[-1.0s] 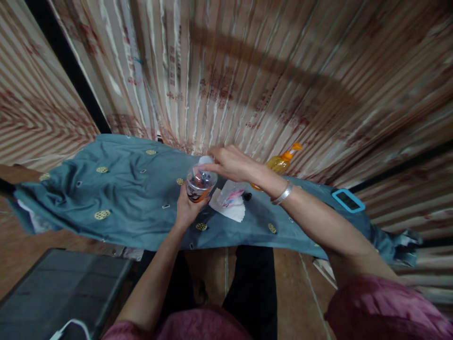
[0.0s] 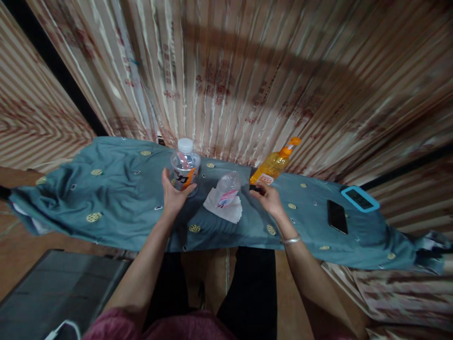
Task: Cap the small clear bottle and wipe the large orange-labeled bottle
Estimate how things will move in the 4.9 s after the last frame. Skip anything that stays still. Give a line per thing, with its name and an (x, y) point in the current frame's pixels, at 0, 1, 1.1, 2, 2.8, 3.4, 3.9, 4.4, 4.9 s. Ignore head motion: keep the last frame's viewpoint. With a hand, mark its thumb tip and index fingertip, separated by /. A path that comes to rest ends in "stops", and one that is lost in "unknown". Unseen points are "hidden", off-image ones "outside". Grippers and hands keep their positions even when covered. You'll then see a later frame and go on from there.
small black cap: (254, 188) (235, 173) (235, 172) (233, 175) (234, 174) (232, 173) (222, 169) (229, 174) (232, 172)
white tissue: (224, 208) (224, 208) (224, 208) (224, 208) (224, 208) (224, 208) (234, 207) (237, 178) (238, 177)
left hand: (195, 186)/(166, 168) (237, 193)/(229, 178) (237, 192)/(229, 178) (237, 192)/(229, 178) (237, 192)/(228, 178) (234, 190)/(226, 177) (227, 186)/(217, 174) (226, 194)/(223, 179) (227, 198)/(223, 178)
right hand: (248, 191)/(250, 186) (228, 178)/(236, 174) (230, 179)/(233, 170) (229, 180)/(233, 173) (228, 182)/(233, 177) (238, 202)/(241, 194) (233, 203)/(236, 200) (226, 180)/(228, 175) (220, 177)/(224, 173)

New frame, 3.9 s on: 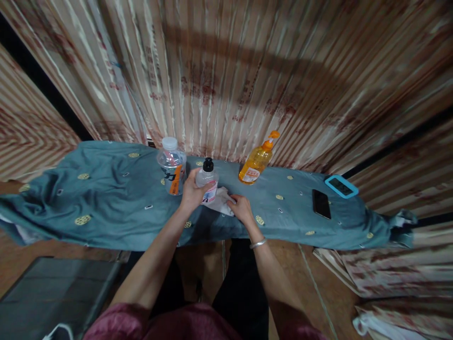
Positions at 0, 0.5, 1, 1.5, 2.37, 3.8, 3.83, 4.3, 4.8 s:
small clear bottle with pink label: (207, 185) (211, 186) (213, 185) (216, 186) (217, 188) hidden hidden (214, 196) (204, 202)
small black cap: (208, 165) (215, 170) (219, 168) (222, 167) (222, 170) hidden hidden (213, 184) (188, 179)
white tissue: (222, 201) (220, 171) (221, 170) (220, 172) (226, 184) hidden hidden (223, 211) (217, 206)
left hand: (214, 182)/(205, 171) (214, 189)/(211, 176) (216, 194)/(211, 175) (215, 196)/(214, 175) (220, 193)/(214, 173) unknown
right hand: (223, 199)/(226, 196) (212, 175)/(215, 171) (208, 174)/(211, 170) (212, 167)/(218, 163) (223, 169)/(222, 169) unknown

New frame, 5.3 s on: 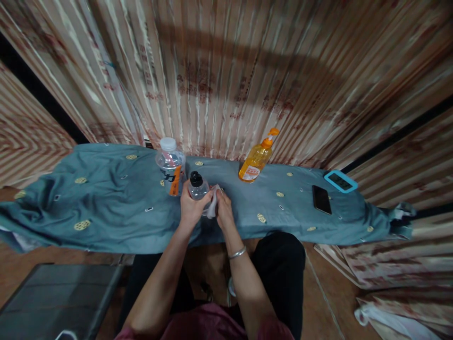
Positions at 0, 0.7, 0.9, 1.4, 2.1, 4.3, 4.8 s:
large clear bottle with orange label: (171, 171) (171, 171) (171, 171) (171, 171) (171, 171) (195, 194) (194, 192)
small clear bottle with pink label: (200, 194) (223, 185) (247, 179) (255, 176) (258, 172) (253, 177) (253, 177)
small black cap: (196, 178) (220, 170) (251, 168) (262, 164) (265, 159) stops
white tissue: (212, 201) (213, 204) (214, 205) (214, 205) (214, 205) (191, 169) (195, 161)
left hand: (212, 191)/(198, 182) (234, 186)/(217, 176) (253, 190)/(240, 173) (260, 191)/(250, 170) (263, 192)/(249, 168) (207, 201)/(194, 182) (205, 197)/(194, 179)
right hand: (212, 190)/(211, 187) (215, 202)/(223, 189) (236, 194)/(238, 189) (247, 185)/(247, 181) unknown

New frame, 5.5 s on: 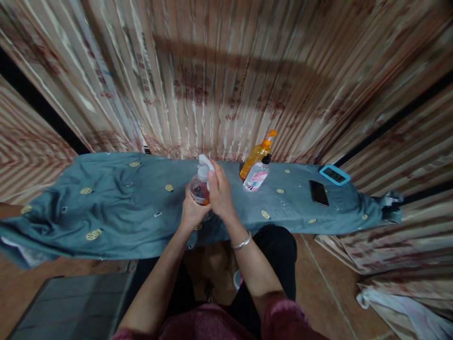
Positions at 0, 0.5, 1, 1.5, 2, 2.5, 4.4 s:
white tissue: (206, 163) (217, 181) (206, 175) (208, 200) (207, 177) (199, 197) (186, 203)
white bottle cap: (202, 172) (197, 171) (192, 170) (202, 168) hidden hidden hidden
left hand: (213, 198)/(197, 181) (214, 207)/(192, 185) (209, 202)/(187, 181) (204, 203)/(186, 181) unknown
right hand: (208, 171)/(207, 161) (218, 184)/(216, 172) (211, 178)/(205, 166) (204, 195)/(208, 184) (207, 181)/(207, 169) (197, 190)/(197, 184) (184, 214)/(184, 204)

